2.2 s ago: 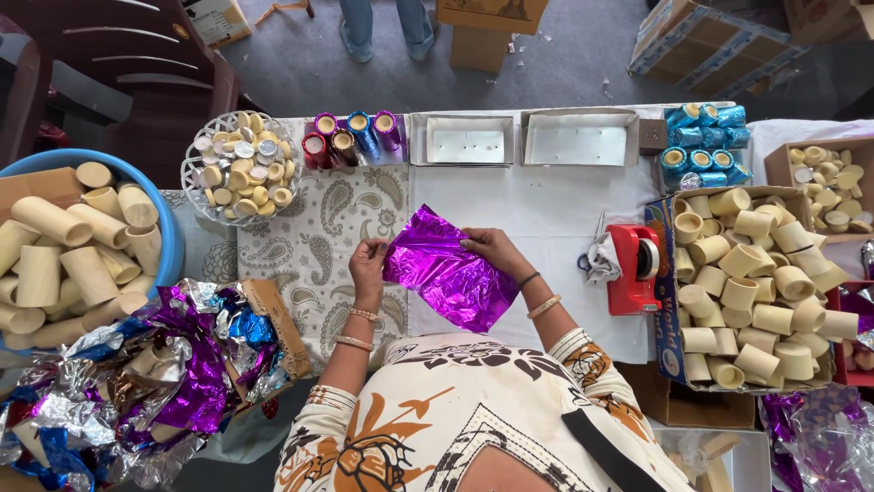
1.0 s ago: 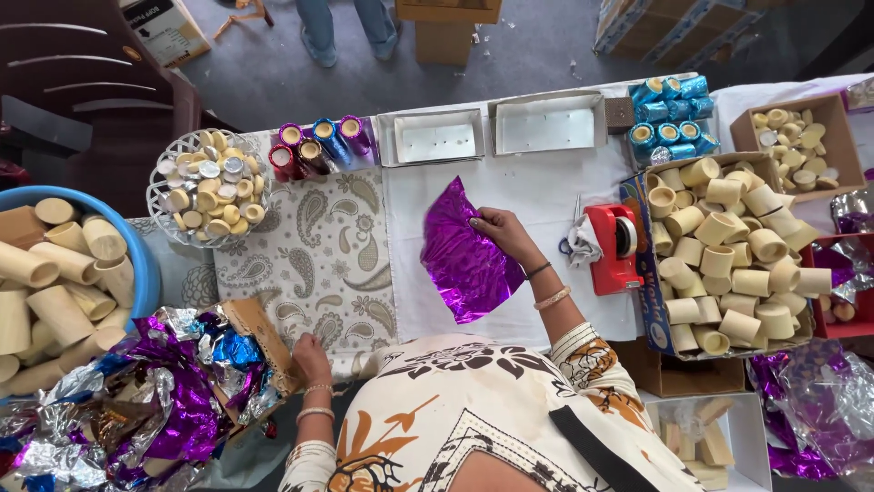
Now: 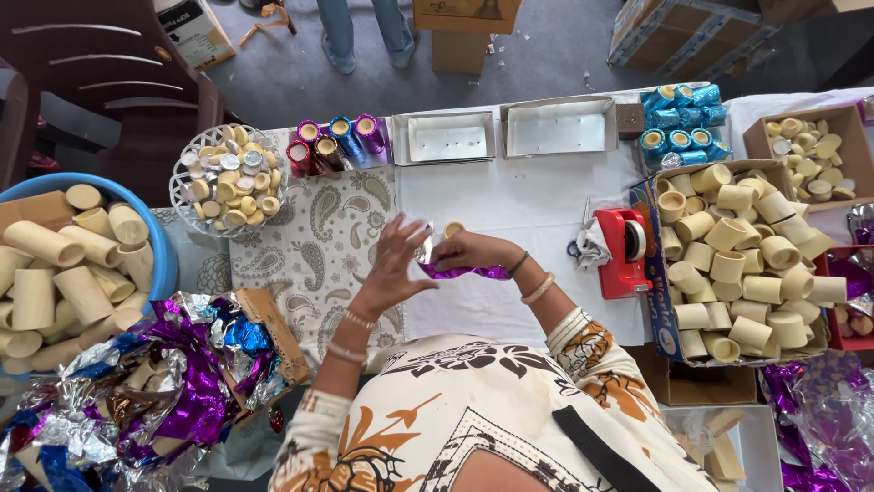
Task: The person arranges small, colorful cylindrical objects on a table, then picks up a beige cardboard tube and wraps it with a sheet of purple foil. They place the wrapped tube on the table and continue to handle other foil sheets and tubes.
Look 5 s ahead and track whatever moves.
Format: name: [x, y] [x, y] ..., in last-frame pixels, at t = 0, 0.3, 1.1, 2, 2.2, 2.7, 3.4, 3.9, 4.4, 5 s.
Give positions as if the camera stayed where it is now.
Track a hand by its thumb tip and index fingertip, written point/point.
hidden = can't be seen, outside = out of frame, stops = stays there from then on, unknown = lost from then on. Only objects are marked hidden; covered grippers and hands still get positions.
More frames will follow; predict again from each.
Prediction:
purple foil sheet with silver back: [453, 267] [419, 270] [430, 252] [402, 243] [411, 235] [470, 267] [470, 244] [465, 245] [462, 243] [458, 247]
beige cardboard tube: [453, 231] hidden hidden [464, 236] [503, 247] [540, 251] [457, 253] [450, 258] [457, 263] [447, 275]
left hand: [437, 279]/[424, 227] [413, 250]/[408, 250] [376, 249]/[374, 250] [357, 220]/[350, 218] [372, 213]/[365, 213] [455, 312]/[459, 311] [454, 285]/[453, 268] [420, 255]/[406, 237] [415, 254]/[412, 255] [411, 262]/[403, 246]
right hand: [438, 269]/[432, 266] [482, 218]/[453, 231] [464, 238]/[457, 235] [450, 248]/[459, 229] [493, 244]/[505, 233] [526, 256]/[538, 240] [448, 261]/[464, 244] [450, 269]/[447, 244] [447, 241]/[445, 227] [455, 242]/[453, 223]

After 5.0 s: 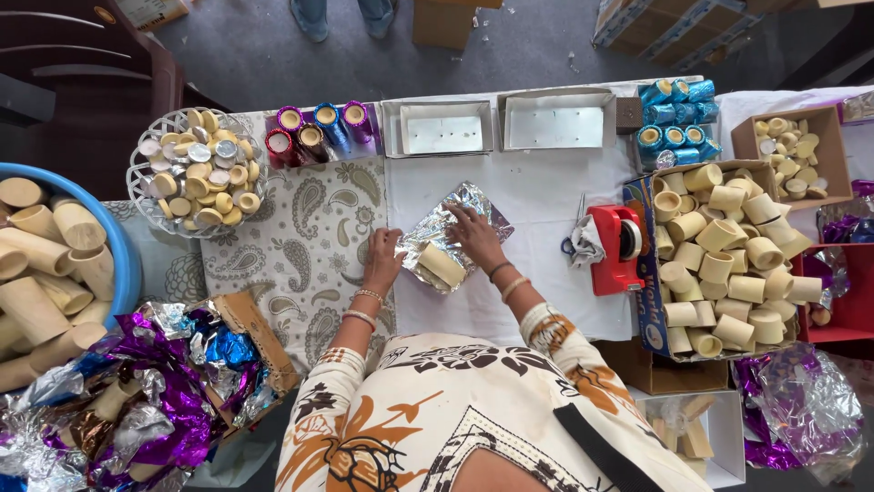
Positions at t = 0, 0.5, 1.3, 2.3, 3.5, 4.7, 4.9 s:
beige cardboard tube: [441, 265] [446, 242] [461, 238] [461, 238] [461, 238] [447, 245] [448, 246]
left hand: [404, 251]/[396, 235] [404, 260]/[405, 252] [415, 267]/[414, 261] [417, 248]/[413, 237] [444, 282]/[451, 261] [444, 288]/[451, 261] [438, 285]/[440, 263]
right hand: [450, 231]/[449, 211] [445, 261]/[451, 232] [469, 284]/[465, 273] [477, 256]/[481, 259] [469, 247]/[478, 253] [452, 259]/[448, 230] [454, 259]/[447, 229]

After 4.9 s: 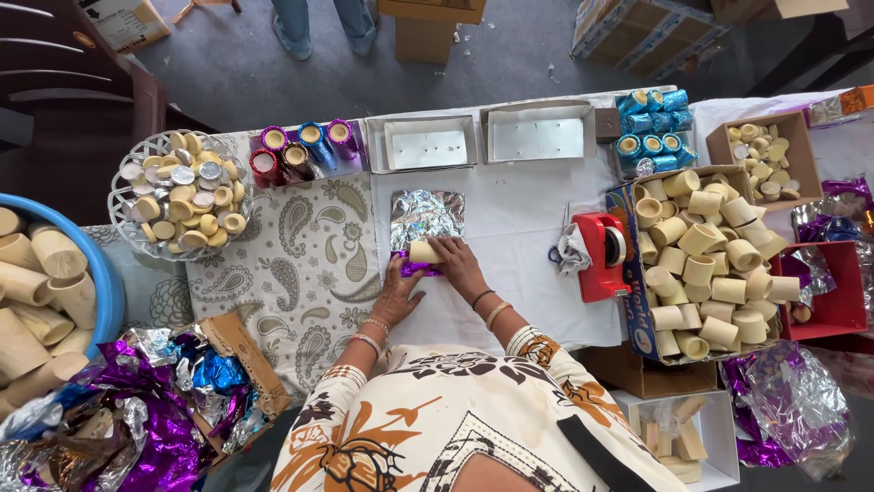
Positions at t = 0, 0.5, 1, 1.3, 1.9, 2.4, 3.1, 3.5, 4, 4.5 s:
left hand: [423, 292]/[424, 269] [408, 277]/[410, 274] [408, 264]/[408, 261] [403, 249]/[404, 245] [422, 253]/[420, 241] [420, 250]/[417, 241] [417, 251]/[426, 242] [418, 252]/[424, 244] [418, 250]/[418, 244] [411, 254]/[408, 239]
right hand: [436, 265]/[428, 235] [440, 264]/[429, 247] [434, 262]/[428, 242] [434, 255]/[429, 239] [436, 249]/[429, 238] [449, 258]/[447, 238] [451, 258]/[457, 242] [453, 258]/[453, 251] [449, 241]/[452, 237] [442, 260]/[434, 248]

